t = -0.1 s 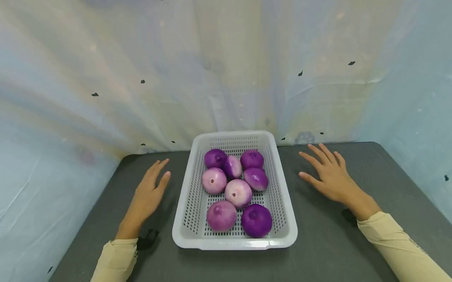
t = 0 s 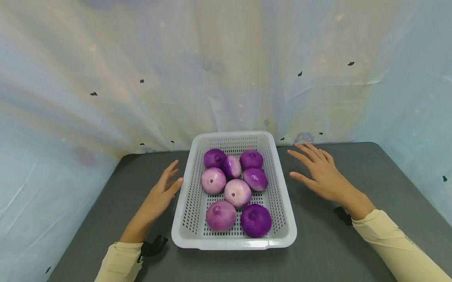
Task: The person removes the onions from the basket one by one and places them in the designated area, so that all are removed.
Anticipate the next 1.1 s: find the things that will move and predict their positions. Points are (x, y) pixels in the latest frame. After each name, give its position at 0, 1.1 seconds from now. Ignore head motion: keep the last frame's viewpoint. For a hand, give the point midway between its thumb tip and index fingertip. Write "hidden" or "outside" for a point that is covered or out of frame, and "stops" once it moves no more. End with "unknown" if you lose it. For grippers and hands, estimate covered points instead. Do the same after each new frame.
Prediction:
left hand: (175, 170) (185, 178)
right hand: (288, 164) (249, 180)

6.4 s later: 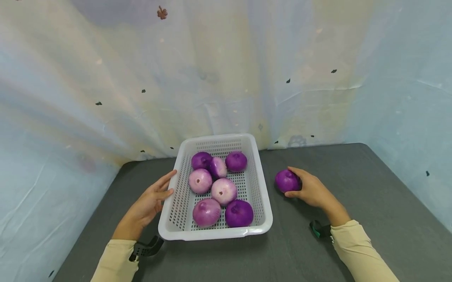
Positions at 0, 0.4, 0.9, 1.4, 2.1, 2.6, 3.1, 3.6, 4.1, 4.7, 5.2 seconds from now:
purple onion with pale underside: (224, 192) (224, 192) (224, 192) (224, 192) (224, 192) (224, 192) (224, 192) (223, 192) (227, 193) (222, 184) (221, 180)
right hand: (285, 181) (284, 181) (283, 182) (283, 182) (281, 179) (252, 178) (224, 189) (217, 193) (220, 193) (218, 185) (216, 181)

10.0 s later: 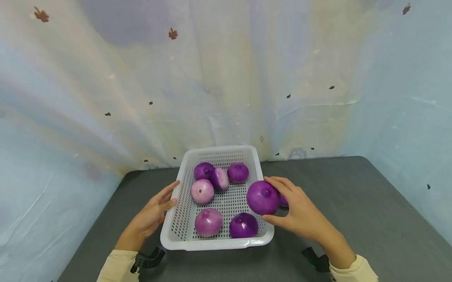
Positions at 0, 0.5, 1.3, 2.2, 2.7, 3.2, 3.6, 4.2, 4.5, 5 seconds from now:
purple onion with pale underside: (263, 197) (274, 192) (290, 187) (313, 184) (314, 190) stops
left hand: (175, 190) (175, 190) (172, 198) (171, 200) stops
right hand: (261, 199) (270, 197) (286, 188) (310, 186) (311, 191) (310, 192) (310, 193) (310, 190) (306, 184) (279, 184)

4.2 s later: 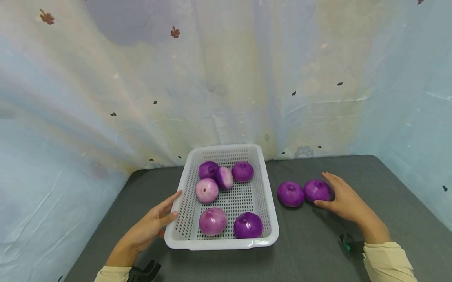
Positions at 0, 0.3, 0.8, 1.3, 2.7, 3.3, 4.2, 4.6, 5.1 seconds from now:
dark purple onion with pale underside: (224, 178) (224, 178) (224, 178) (224, 178) (225, 178) (229, 186) (227, 184) (227, 183) (227, 192)
right hand: (316, 190) (312, 184) (284, 183) (245, 180) (221, 179) (224, 188) (222, 186) (220, 186) (220, 193)

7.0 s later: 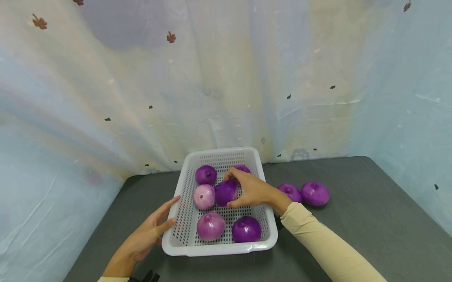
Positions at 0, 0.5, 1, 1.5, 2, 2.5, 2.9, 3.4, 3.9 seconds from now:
dark purple onion with pale underside: (226, 193) (228, 191) (228, 188) (226, 188) (234, 181) (266, 194) (307, 191) (331, 182) (337, 181)
right hand: (223, 193) (223, 191) (224, 188) (222, 190) (229, 183) (263, 195) (302, 191) (329, 182) (334, 181)

